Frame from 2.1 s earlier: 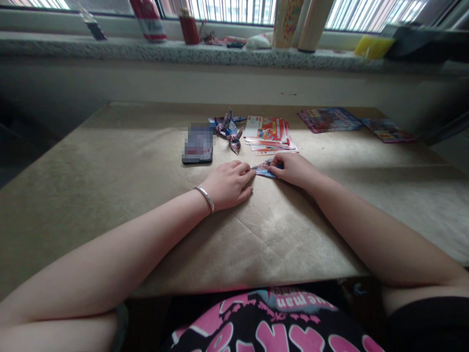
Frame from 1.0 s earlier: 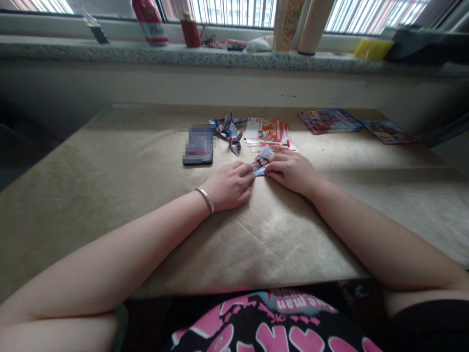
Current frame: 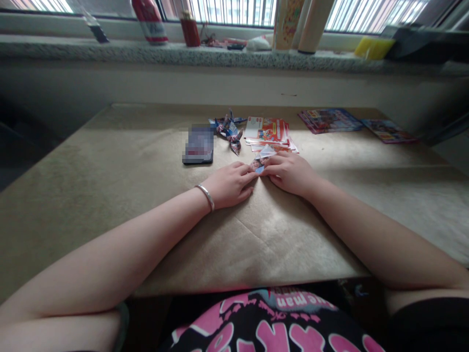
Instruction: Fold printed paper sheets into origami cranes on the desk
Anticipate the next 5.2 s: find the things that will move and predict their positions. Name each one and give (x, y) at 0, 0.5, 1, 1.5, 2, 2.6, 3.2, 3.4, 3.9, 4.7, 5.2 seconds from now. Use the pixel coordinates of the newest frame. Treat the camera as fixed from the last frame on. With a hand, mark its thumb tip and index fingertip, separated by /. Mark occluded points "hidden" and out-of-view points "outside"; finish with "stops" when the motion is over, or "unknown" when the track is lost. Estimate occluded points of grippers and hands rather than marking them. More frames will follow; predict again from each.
printed origami sheet, blue and orange: (261, 164) (267, 162) (270, 163) (264, 164) (262, 163) (262, 164) (262, 163) (263, 163) (260, 161) (266, 163) (270, 162)
left hand: (253, 189)/(260, 177) (253, 189)/(258, 177) (253, 189)/(258, 177) (256, 187)/(261, 177) (250, 186)/(256, 177) (235, 187)/(246, 181) (232, 183)/(241, 184) (233, 180)/(236, 181) (242, 184)/(250, 179) (245, 185)/(255, 177) (246, 185)/(255, 177)
right hand: (267, 173)/(259, 176) (284, 169)/(277, 175) (296, 170)/(291, 173) (275, 171)/(267, 173) (271, 172)/(264, 174) (272, 173)/(264, 175) (274, 173)/(265, 176) (274, 173)/(266, 175) (263, 176)/(253, 177) (287, 168)/(274, 175) (304, 164)/(290, 173)

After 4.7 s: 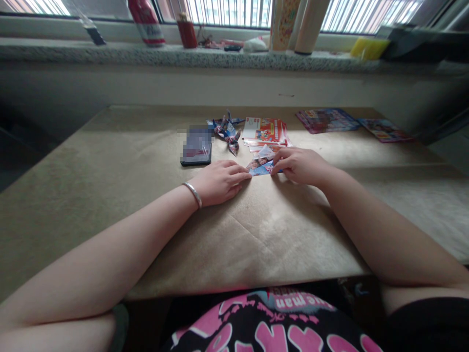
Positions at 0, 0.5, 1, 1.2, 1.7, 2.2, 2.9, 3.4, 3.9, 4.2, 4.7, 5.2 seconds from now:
printed origami sheet, blue and orange: (263, 163) (267, 162) (264, 162) (262, 168) (255, 176) (256, 176) (257, 177) (257, 176) (254, 177) stops
left hand: (242, 186)/(252, 178) (243, 186)/(252, 178) (244, 187)/(251, 183) (247, 190)/(254, 191) (248, 184)/(250, 160) (249, 187)/(250, 168) (248, 186)/(246, 157) (240, 171)/(241, 140) (232, 171)/(236, 160) (232, 179)/(235, 178) (236, 188)/(242, 179) (245, 199)/(248, 174)
right hand: (284, 168)/(271, 175) (301, 164)/(287, 173) (289, 159)/(284, 163) (278, 162)/(272, 161) (266, 173)/(256, 164) (268, 163)/(261, 157) (269, 186)/(263, 167) (270, 190)/(261, 161) (270, 190)/(261, 162) (270, 190)/(259, 164) (271, 191)/(262, 183) (270, 189)/(265, 187)

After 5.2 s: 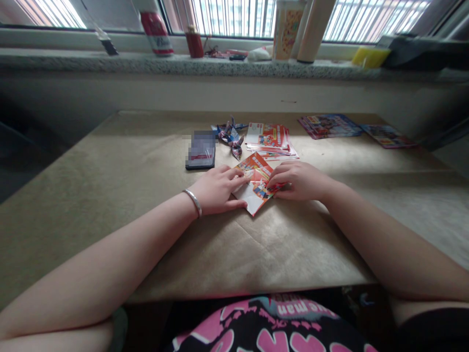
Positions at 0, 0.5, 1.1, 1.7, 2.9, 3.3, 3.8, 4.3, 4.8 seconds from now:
left hand: (248, 204)/(252, 179) (248, 199)/(252, 185) (252, 195)/(259, 192) (257, 190)/(259, 193) (261, 209)/(271, 192) (260, 206)/(272, 193) (261, 205)/(265, 191) (260, 205)/(262, 192) (260, 204)/(270, 193)
right hand: (273, 195)/(268, 192) (277, 182)/(273, 184) (275, 182)/(271, 183) (274, 174)/(273, 171) (272, 166)/(275, 151) (269, 163)/(281, 166) (269, 168)/(279, 168) (269, 172)/(276, 174) (268, 168)/(269, 160)

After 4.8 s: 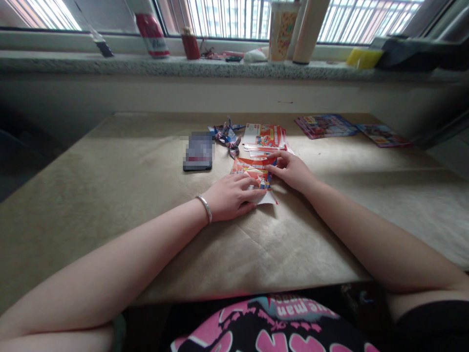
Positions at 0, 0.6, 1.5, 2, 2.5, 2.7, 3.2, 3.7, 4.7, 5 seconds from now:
printed origami sheet, blue and orange: (257, 177) (256, 175) (255, 182) (260, 175) (256, 176) (255, 175) (253, 175) (249, 177) (251, 172) (248, 173)
left hand: (257, 204)/(267, 193) (253, 200)/(252, 196) (257, 200)/(258, 158) (249, 190)/(252, 182) (249, 189)/(254, 168) (249, 188)/(255, 164) (254, 192)/(256, 157) (250, 188)/(254, 153) (251, 181)/(252, 163) (253, 177)/(251, 168)
right hand: (265, 168)/(266, 160) (264, 175)/(274, 173) (267, 184)/(270, 185) (265, 176)/(266, 170) (261, 175)/(265, 170) (258, 173)/(261, 169) (254, 175)/(265, 174) (261, 180)/(258, 180) (258, 177)/(254, 172) (260, 174)/(253, 173)

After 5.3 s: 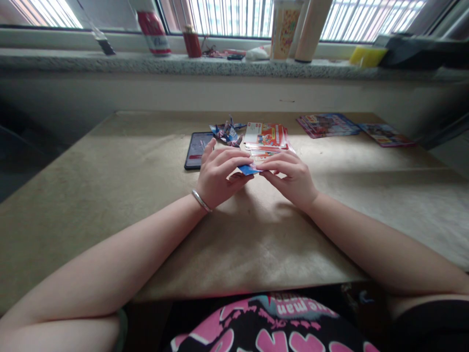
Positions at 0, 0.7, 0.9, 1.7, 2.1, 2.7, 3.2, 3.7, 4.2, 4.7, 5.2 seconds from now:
printed origami sheet, blue and orange: (249, 169) (254, 163) (256, 161) (257, 158) (256, 160) (257, 162) (254, 164) (255, 165) (256, 165) (256, 164) (257, 159)
left hand: (254, 173)/(252, 163) (257, 173)/(254, 170) (255, 174)/(255, 171) (253, 170)/(249, 172) (256, 176)/(251, 175) (257, 176)/(248, 177) (256, 176)/(249, 177) (256, 177)/(249, 180) (251, 175)/(247, 180) (249, 173)/(244, 179) (247, 173)/(244, 172)

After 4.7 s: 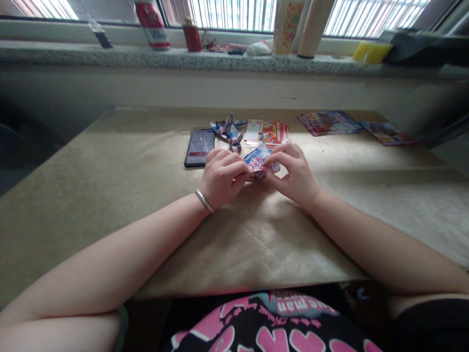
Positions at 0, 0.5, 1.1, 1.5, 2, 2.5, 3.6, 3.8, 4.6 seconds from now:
printed origami sheet, blue and orange: (258, 161) (259, 156) (259, 158) (258, 161) (259, 162) (259, 171) (254, 169) stops
left hand: (251, 170)/(246, 177) (249, 170)/(246, 169) (248, 171)/(243, 172) (246, 176)/(252, 178) (248, 185)/(255, 168) (259, 202)/(260, 182) (261, 197)/(261, 182) (261, 197)/(259, 184) (261, 196)/(267, 177)
right hand: (268, 167)/(265, 168) (267, 167)/(265, 168) (275, 152)/(279, 137) (277, 152)/(276, 148) (280, 170)/(279, 170) (275, 179)/(273, 179) (266, 165)/(270, 159) (266, 163)/(272, 159) (262, 168)/(264, 155)

